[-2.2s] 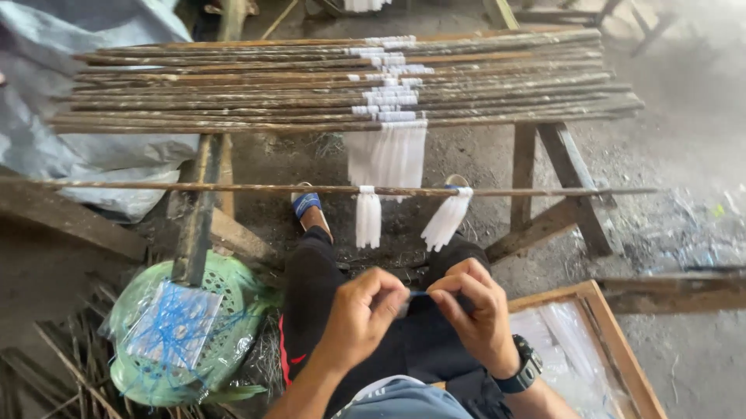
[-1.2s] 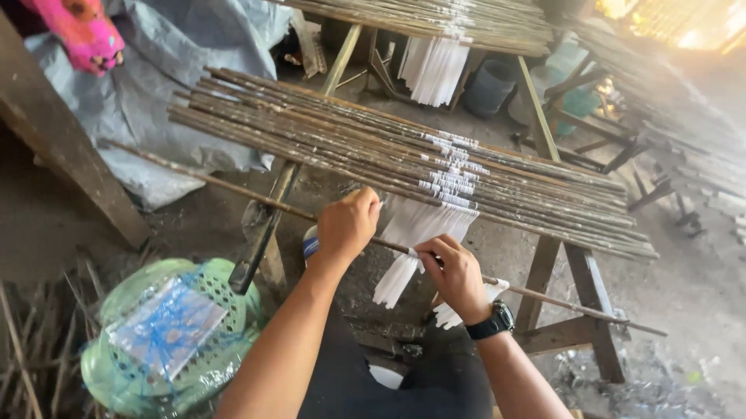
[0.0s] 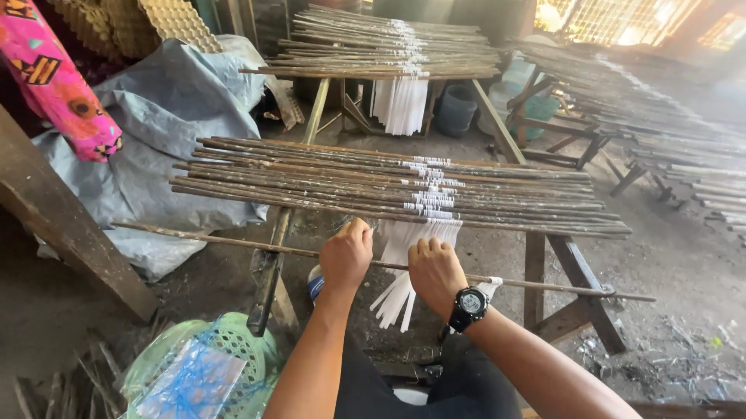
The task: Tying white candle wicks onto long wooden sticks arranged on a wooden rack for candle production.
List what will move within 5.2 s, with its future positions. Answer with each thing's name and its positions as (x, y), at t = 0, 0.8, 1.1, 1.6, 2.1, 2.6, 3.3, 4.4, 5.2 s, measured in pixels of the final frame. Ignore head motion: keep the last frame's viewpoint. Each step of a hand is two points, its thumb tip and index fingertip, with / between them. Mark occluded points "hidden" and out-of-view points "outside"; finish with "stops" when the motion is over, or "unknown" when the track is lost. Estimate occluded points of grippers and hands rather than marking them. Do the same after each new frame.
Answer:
bunch of thin white candles: (396, 298) (403, 299) (410, 304) stops
left hand: (367, 234)/(362, 240) (399, 264)/(393, 266) (407, 269)/(401, 271) (412, 270)/(409, 272) (412, 268)/(408, 273) (411, 270)/(403, 274) (416, 272)/(407, 276) (423, 274)/(415, 272) (419, 280)/(414, 273)
right hand: (417, 267)/(419, 262) (421, 269)/(426, 274) (422, 270)/(427, 274) (424, 270)/(428, 275) (423, 269)/(429, 273) (423, 270)/(427, 273) (424, 268)/(427, 273) (430, 267)/(432, 272) (431, 260)/(433, 265)

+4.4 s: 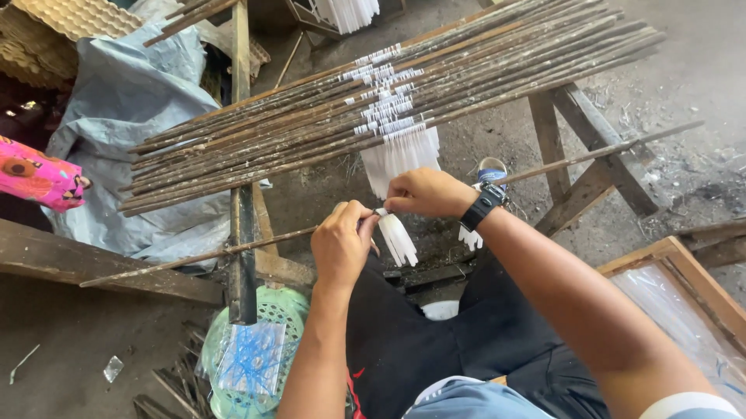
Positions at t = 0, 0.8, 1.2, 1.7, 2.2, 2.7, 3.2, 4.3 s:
bunch of thin white candles: (397, 239) (427, 249) (438, 239) (375, 262) (324, 273) (310, 284) (328, 276) (310, 281)
blue string: hidden (377, 217) (376, 220) (339, 194) hidden hidden hidden (367, 221)
left hand: (378, 217)/(368, 219) (378, 225)/(369, 220) (369, 219)/(364, 220) (330, 197)/(325, 200) (325, 201)/(321, 205) (325, 200)/(317, 206) (332, 207)/(328, 209) (353, 218)/(350, 219)
right hand: (388, 205)/(396, 205) (385, 197)/(394, 199) (387, 202)/(392, 201) (369, 222)/(391, 215) (381, 211)/(392, 214) (376, 204)/(381, 200) (372, 213)/(384, 214) (373, 212)/(381, 208)

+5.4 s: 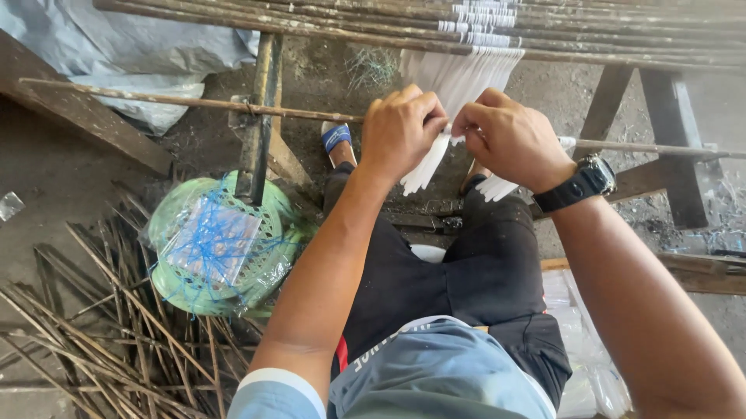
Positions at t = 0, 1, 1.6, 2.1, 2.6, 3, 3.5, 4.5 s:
bunch of thin white candles: (427, 165) (496, 164) stops
blue string: hidden (467, 125) (506, 126) (594, 116) (595, 130) (589, 138) (576, 133) (541, 161)
left hand: (446, 118)/(433, 124) (444, 128)/(433, 120) (471, 122)/(467, 123) (587, 125)/(581, 124) (592, 132)/(595, 131) (582, 141)/(583, 136) (560, 146)/(555, 147) (490, 224)/(493, 202)
right hand: (469, 136)/(466, 132) (487, 105)/(483, 111) (584, 131)/(570, 146) (595, 119)/(598, 126) (604, 129)/(603, 131) (601, 133)/(600, 136) (610, 131)/(597, 111) (514, 226)/(520, 246)

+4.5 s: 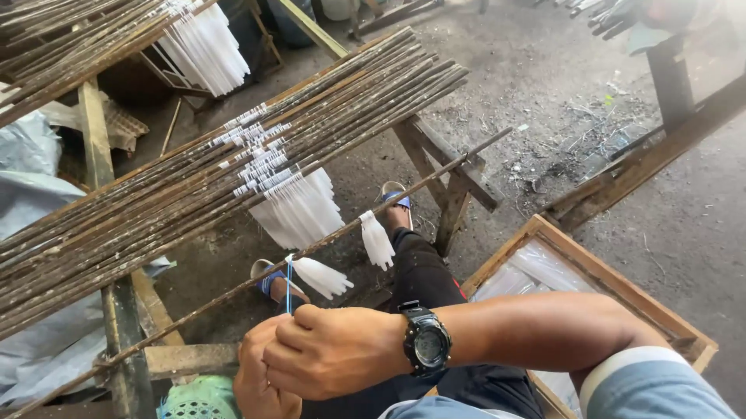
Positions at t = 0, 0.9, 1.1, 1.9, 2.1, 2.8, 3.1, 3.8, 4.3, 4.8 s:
blue string: (289, 289) (317, 290) (324, 287) (332, 251) (338, 253) (321, 256) (318, 258) (319, 265) (324, 275) (327, 269)
left hand: (290, 353)/(290, 331) (321, 348)/(325, 348) (304, 313)/(306, 316) (319, 254)/(312, 255) (319, 254)/(321, 255) (289, 253)/(298, 260) (288, 253)/(298, 262) (295, 283)/(289, 265) (301, 286)/(298, 273) (285, 273)/(289, 274)
right hand: (269, 367)/(296, 370) (312, 306)/(322, 314) (317, 303)/(322, 296) (332, 259)/(334, 266) (330, 258)/(332, 266) (305, 254)/(307, 243) (296, 262)/(293, 255) (299, 265)/(301, 268) (306, 277)/(311, 282) (316, 268)/(314, 272)

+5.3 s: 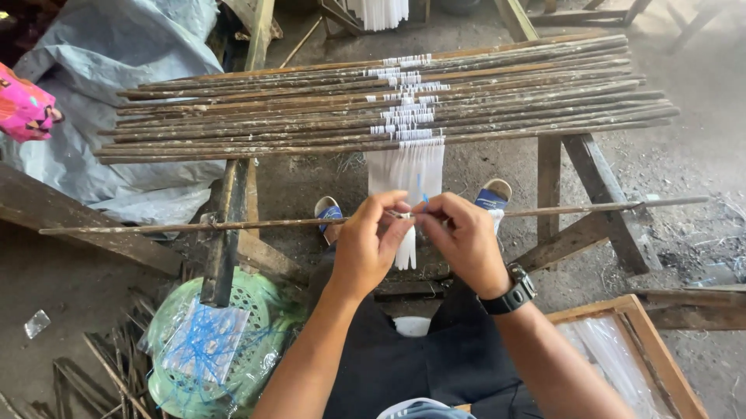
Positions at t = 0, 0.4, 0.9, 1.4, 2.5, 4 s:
bunch of thin white candles: (495, 221) (495, 221) (495, 221) (495, 221) (469, 247) (471, 248)
blue string: (421, 205) (417, 212) (414, 222) (418, 233) (410, 253) (410, 253)
left hand: (410, 216)/(404, 198) (412, 221)/(405, 225) (402, 256)/(389, 271) (403, 266)/(388, 281) (290, 282)/(294, 276) (400, 309)/(375, 279)
right hand: (418, 216)/(422, 215) (422, 216)/(421, 205) (428, 210)/(424, 200) (423, 210)/(419, 203) (478, 232)/(489, 234) (446, 269)/(454, 262)

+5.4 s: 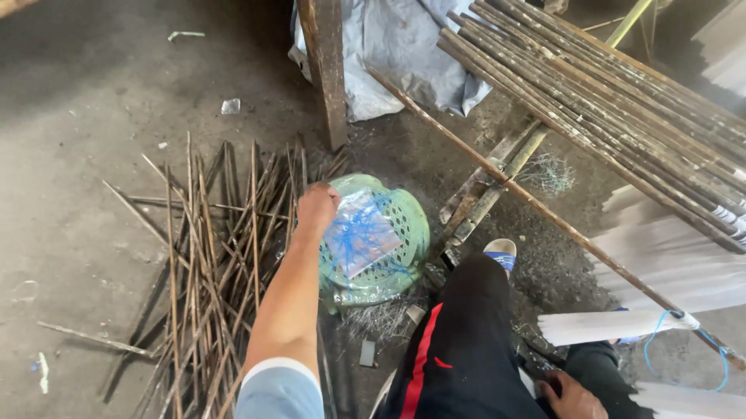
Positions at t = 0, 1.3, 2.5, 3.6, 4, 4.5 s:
bunch of thin white candles: (694, 404) (694, 404) (694, 404) (698, 404) (668, 393) (692, 397)
left hand: (326, 208)/(329, 204) outside outside outside outside outside
right hand: (540, 383)/(548, 374) outside outside outside outside outside

